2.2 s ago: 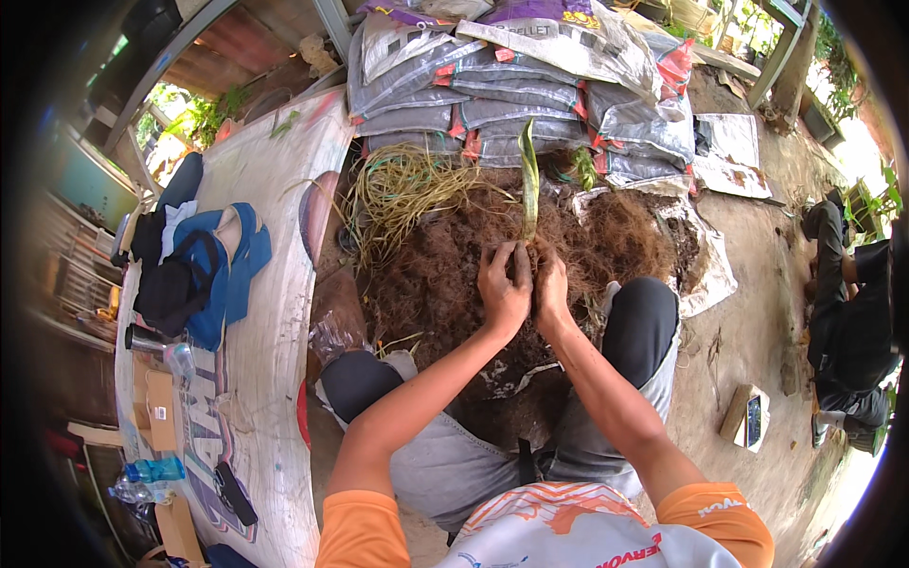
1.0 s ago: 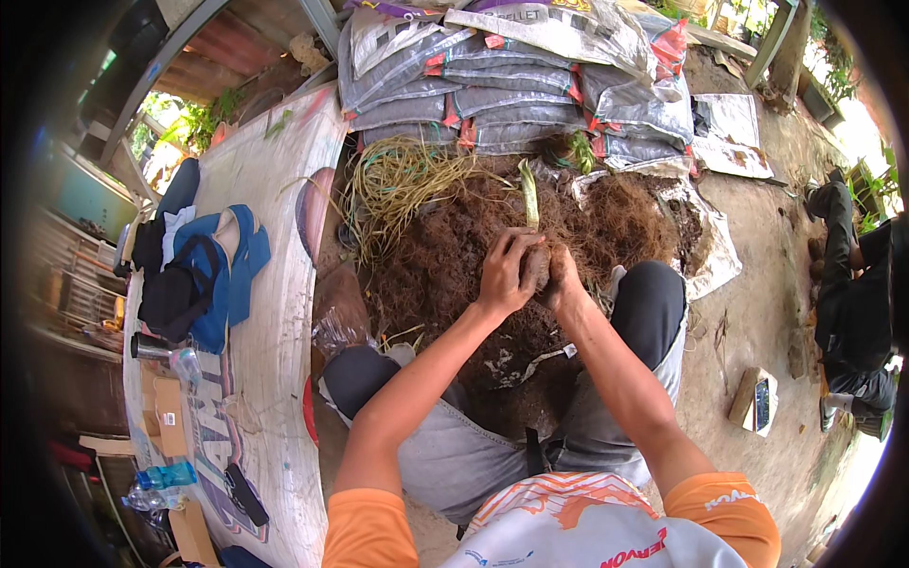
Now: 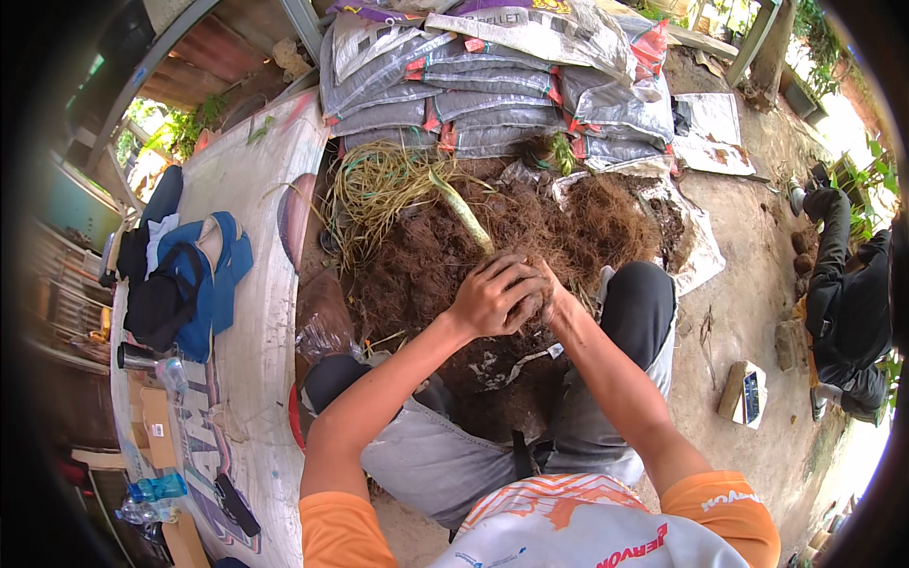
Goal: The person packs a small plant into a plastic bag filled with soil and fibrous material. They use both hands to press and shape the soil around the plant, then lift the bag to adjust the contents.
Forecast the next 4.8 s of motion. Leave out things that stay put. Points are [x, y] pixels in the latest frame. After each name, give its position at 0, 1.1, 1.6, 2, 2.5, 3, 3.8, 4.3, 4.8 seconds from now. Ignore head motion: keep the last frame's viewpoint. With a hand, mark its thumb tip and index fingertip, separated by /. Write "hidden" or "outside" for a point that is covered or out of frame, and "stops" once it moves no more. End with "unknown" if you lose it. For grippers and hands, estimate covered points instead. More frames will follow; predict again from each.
small plant with fibrous soil root ball: [520, 287] [513, 256] [512, 254] [504, 255] [505, 246] [501, 246] [508, 264] [499, 249] [499, 249]
left hand: [532, 301]/[542, 282] [510, 255]/[494, 225] [498, 246]/[499, 236] [498, 243]/[495, 236] [487, 224]/[492, 218] [482, 223]/[483, 221] [513, 256]/[511, 244] [497, 235]/[494, 225] [478, 227]/[488, 221]
right hand: [517, 252]/[504, 254] [527, 231]/[520, 229] [515, 235]/[508, 231] [512, 234]/[511, 226] [524, 216]/[515, 203] [517, 219]/[498, 216] [517, 235]/[500, 233] [517, 222]/[507, 214] [542, 205]/[519, 211]

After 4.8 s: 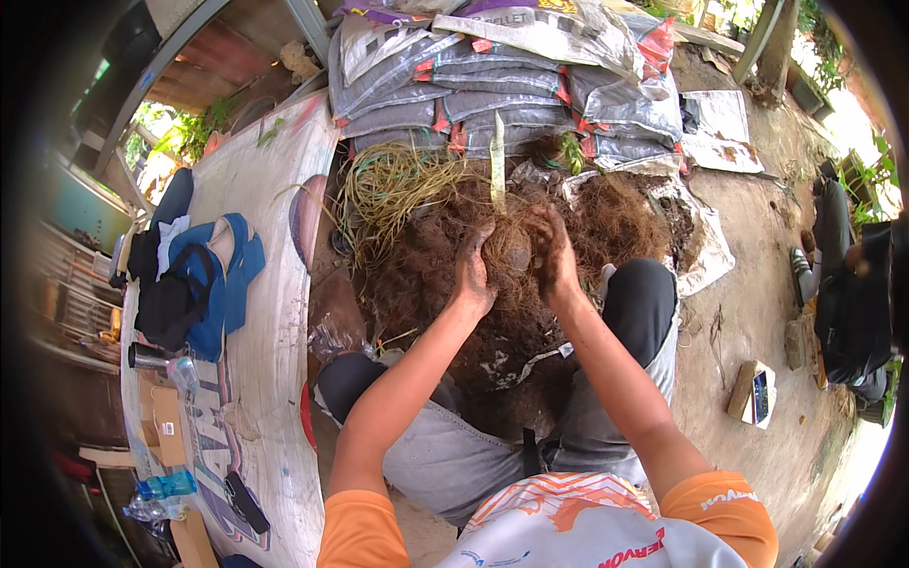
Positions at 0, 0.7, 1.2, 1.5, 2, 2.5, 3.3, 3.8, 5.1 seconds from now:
small plant with fibrous soil root ball: [510, 248] [507, 251] [521, 260] [518, 260] [520, 242] [500, 243] [509, 240] [505, 265] [515, 268]
left hand: [490, 227]/[499, 221] [526, 252]/[519, 235] [536, 260]/[530, 235] [534, 272]/[533, 247] [521, 240]/[497, 207] [488, 234]/[490, 229] [506, 231]/[485, 206] [521, 259]/[523, 250] [533, 277]/[527, 251]
right hand: [552, 205]/[530, 211] [531, 230]/[505, 214] [534, 234]/[514, 228] [532, 234]/[511, 230] [543, 221]/[531, 219] [507, 238]/[511, 214] [536, 216]/[511, 213] [528, 236]/[505, 238] [531, 243]/[508, 241]

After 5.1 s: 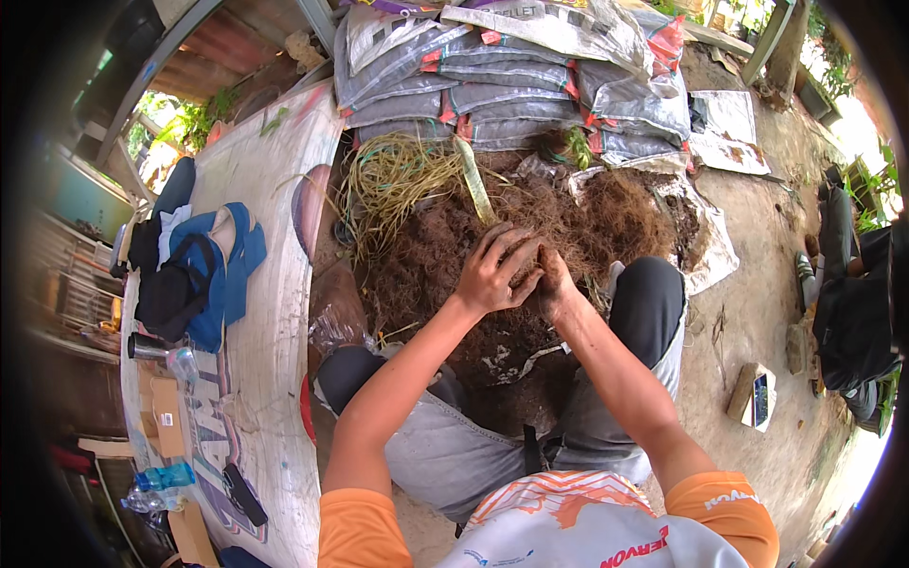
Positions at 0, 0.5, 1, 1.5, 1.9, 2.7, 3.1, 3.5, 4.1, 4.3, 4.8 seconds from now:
small plant with fibrous soil root ball: [521, 261] [532, 235] [510, 233] [511, 222] [520, 236] [531, 261] [519, 256] [518, 253] [520, 264] [523, 242] [520, 242]
left hand: [540, 271]/[534, 245] [535, 247]/[516, 209] [487, 215]/[492, 212] [505, 218]/[498, 211] [485, 206]/[493, 201] [543, 252]/[539, 238] [519, 244]/[513, 231] [522, 229]/[523, 219] [537, 248]/[524, 249] [514, 225]/[504, 204] [537, 240]/[510, 215]
right hand: [538, 237]/[515, 234] [561, 220]/[535, 215] [535, 221]/[528, 205] [515, 220]/[529, 191] [541, 209]/[520, 203] [542, 231]/[525, 229] [531, 226]/[514, 227] [539, 226]/[510, 225] [531, 241]/[516, 245] [547, 220]/[529, 215] [538, 224]/[530, 215]

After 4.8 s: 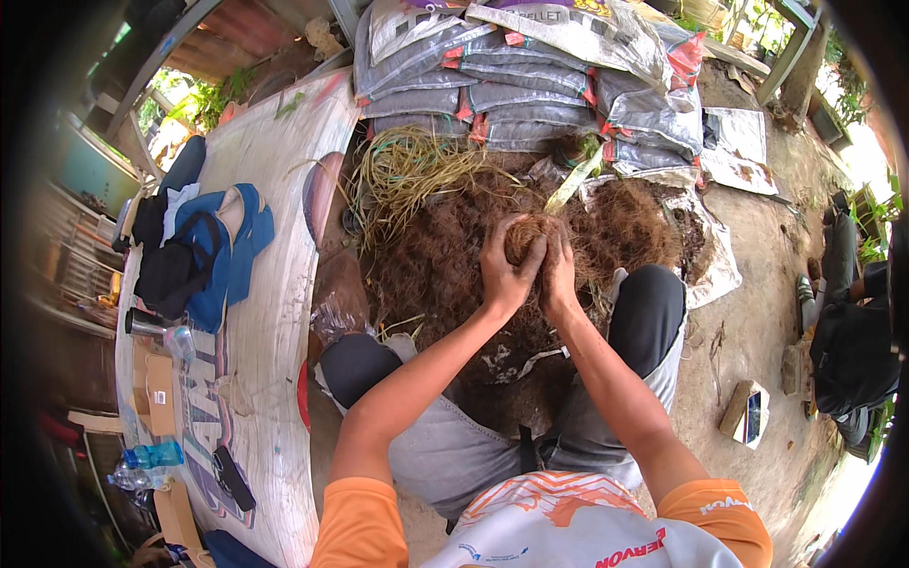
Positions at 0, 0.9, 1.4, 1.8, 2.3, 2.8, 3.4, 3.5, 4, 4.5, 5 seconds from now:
small plant with fibrous soil root ball: [530, 243] [542, 259] [538, 262] [534, 269] [557, 242] [583, 245] [592, 247] [593, 247] [594, 242] [598, 241] [591, 240]
left hand: [548, 242]/[522, 216] [565, 274]/[557, 225] [551, 264]/[551, 249] [549, 266]/[545, 252] [449, 186]/[444, 184] [489, 217]/[468, 194] [483, 215]/[476, 205] [481, 213]/[475, 203] [471, 262]/[468, 245] [466, 269]/[471, 247] [497, 221]/[468, 208]
right hand: [549, 227]/[541, 217] [556, 230]/[539, 220] [550, 235]/[536, 235] [554, 241]/[540, 241] [575, 221]/[556, 211] [613, 224]/[590, 215] [620, 227]/[599, 218] [620, 226]/[599, 218] [622, 221]/[601, 214] [624, 219]/[602, 211] [613, 217]/[596, 212]

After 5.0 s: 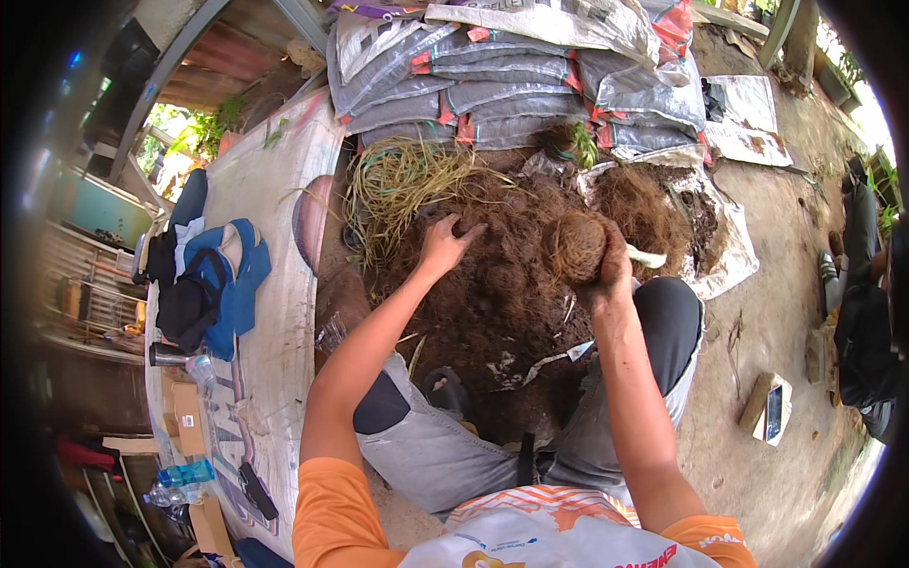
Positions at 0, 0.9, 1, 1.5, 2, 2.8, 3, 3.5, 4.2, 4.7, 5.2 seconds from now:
small plant with fibrous soil root ball: [577, 247] [535, 258] [535, 254] [533, 263] [535, 251] [537, 248] [541, 248] [526, 254] [518, 264] [514, 274] [522, 293]
left hand: [484, 231]/[456, 218] [466, 235]/[445, 227] [464, 233]/[448, 226] [482, 247]/[476, 239] [456, 230]/[465, 229] [437, 219]/[430, 215] [447, 210]/[444, 212] [531, 280]/[508, 228] [513, 257]/[512, 231] [513, 276]/[517, 246] [528, 297]/[541, 281]
right hand: [599, 220]/[581, 215] [545, 228]/[524, 227] [548, 224]/[527, 223] [547, 228]/[522, 228] [555, 222]/[526, 219] [554, 226]/[534, 221] [559, 226]/[538, 221] [548, 227]/[521, 223] [535, 232]/[516, 228] [528, 240]/[505, 231] [533, 259]/[519, 260]

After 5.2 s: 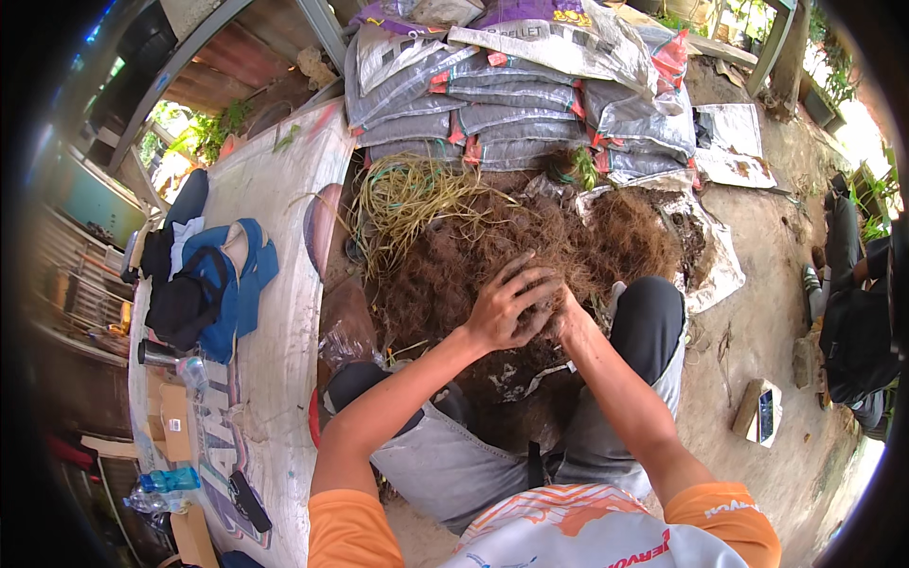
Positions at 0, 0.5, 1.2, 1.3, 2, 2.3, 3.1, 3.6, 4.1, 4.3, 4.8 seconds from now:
small plant with fibrous soil root ball: [534, 298] [538, 296] [534, 314] [535, 319] [536, 311] [529, 279] [524, 283] [520, 295] [520, 288] stops
left hand: [543, 299]/[556, 284] [537, 295]/[551, 279] [546, 337]/[559, 315] [549, 343]/[558, 321] [533, 317]/[556, 299] [524, 288]/[519, 250] [529, 286]/[529, 254] [525, 285]/[530, 269] [518, 270]/[522, 257] [515, 267]/[519, 248] [521, 276]/[532, 255]
right hand: [542, 269]/[530, 269] [548, 269]/[532, 268] [548, 273]/[533, 268] [547, 278]/[532, 273] [542, 278]/[524, 274] [540, 248]/[517, 248] [539, 252]/[519, 249] [536, 265]/[516, 258] [535, 249]/[511, 252] stops

